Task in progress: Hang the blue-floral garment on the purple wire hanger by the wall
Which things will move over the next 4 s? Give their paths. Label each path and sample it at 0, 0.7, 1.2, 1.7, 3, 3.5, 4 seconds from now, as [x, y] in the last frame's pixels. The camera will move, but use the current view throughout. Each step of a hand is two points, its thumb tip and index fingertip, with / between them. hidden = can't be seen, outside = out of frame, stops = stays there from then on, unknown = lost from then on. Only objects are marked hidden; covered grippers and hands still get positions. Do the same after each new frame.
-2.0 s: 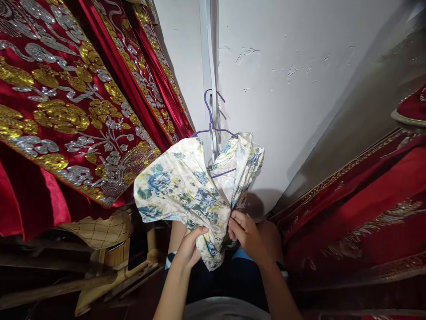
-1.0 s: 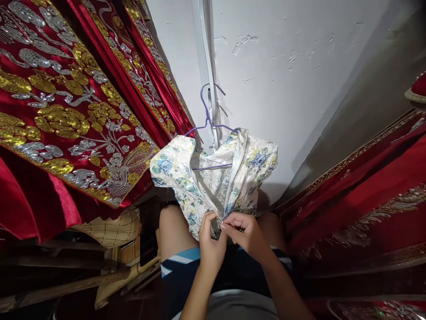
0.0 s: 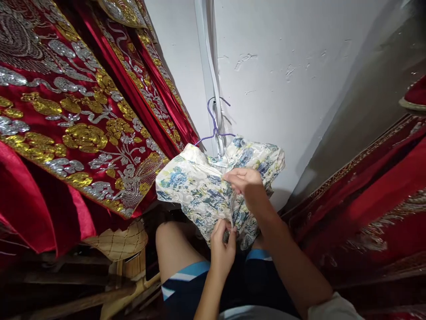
white blue-floral garment: [218, 188] [225, 184] [228, 182] [225, 183] [265, 235] [252, 249] [240, 230]
left hand: [234, 228]/[232, 236] [219, 198]/[216, 192] [212, 159]/[211, 160] [164, 187]/[166, 183] [296, 252]/[293, 253] [242, 240]/[252, 215] [206, 232]/[196, 226]
right hand: [224, 176]/[226, 182] [229, 171]/[230, 179] [231, 170]/[234, 177] [230, 209]/[235, 216] [259, 225]/[262, 235] [257, 233]/[245, 234] [256, 211]/[254, 222]

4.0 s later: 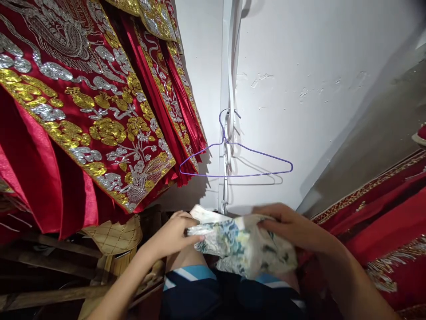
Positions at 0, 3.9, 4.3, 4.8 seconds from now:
white blue-floral garment: [238, 242] [202, 271] [196, 271] [248, 213]
purple wire hanger: [229, 155] [190, 236] [196, 228] [261, 166]
left hand: [203, 239]/[194, 231] [205, 204]/[204, 211] [222, 207]/[223, 218] [187, 214]/[214, 209]
right hand: [257, 224]/[254, 235] [207, 303]/[191, 240] [257, 234]/[263, 248] [317, 201]/[308, 204]

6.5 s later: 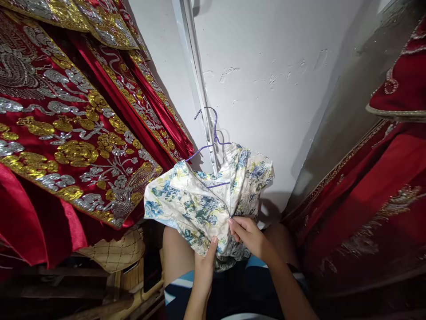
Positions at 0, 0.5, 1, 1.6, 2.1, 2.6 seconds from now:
white blue-floral garment: [210, 203] [213, 196] [225, 192] [223, 192] [233, 187] [218, 193]
left hand: [214, 237]/[207, 227] [216, 237]/[205, 229] [242, 232]/[239, 240] [221, 212]/[223, 210] [218, 157]/[218, 163] [146, 198]/[148, 198]
right hand: [228, 220]/[233, 238] [239, 226]/[236, 244] [234, 194]/[227, 206] [228, 170]/[219, 182] [228, 168]/[226, 183] [223, 215]/[223, 231]

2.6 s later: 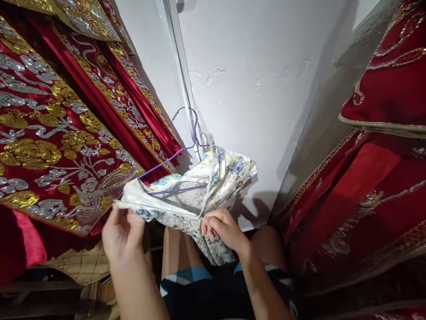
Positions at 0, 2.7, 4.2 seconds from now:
white blue-floral garment: [203, 197] [218, 239] [214, 219]
purple wire hanger: [193, 158] [193, 158] [210, 157]
left hand: [125, 203]/[127, 203] [173, 248]/[177, 244] [172, 177]/[173, 173]
right hand: [206, 220]/[205, 237] [229, 205]/[217, 201] [257, 179]/[261, 146]

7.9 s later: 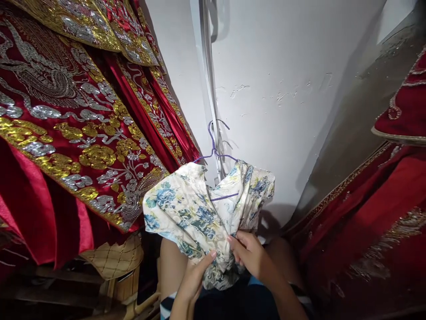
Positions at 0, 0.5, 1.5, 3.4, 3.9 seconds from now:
white blue-floral garment: [208, 218] [218, 204] [220, 202] hidden [289, 289]
left hand: [214, 250]/[208, 242] [222, 244]/[212, 236] [228, 229]/[229, 224] [243, 216]/[252, 209] [278, 276]/[265, 280]
right hand: [226, 235]/[234, 251] [234, 239]/[237, 254] [222, 182]/[222, 191] unknown

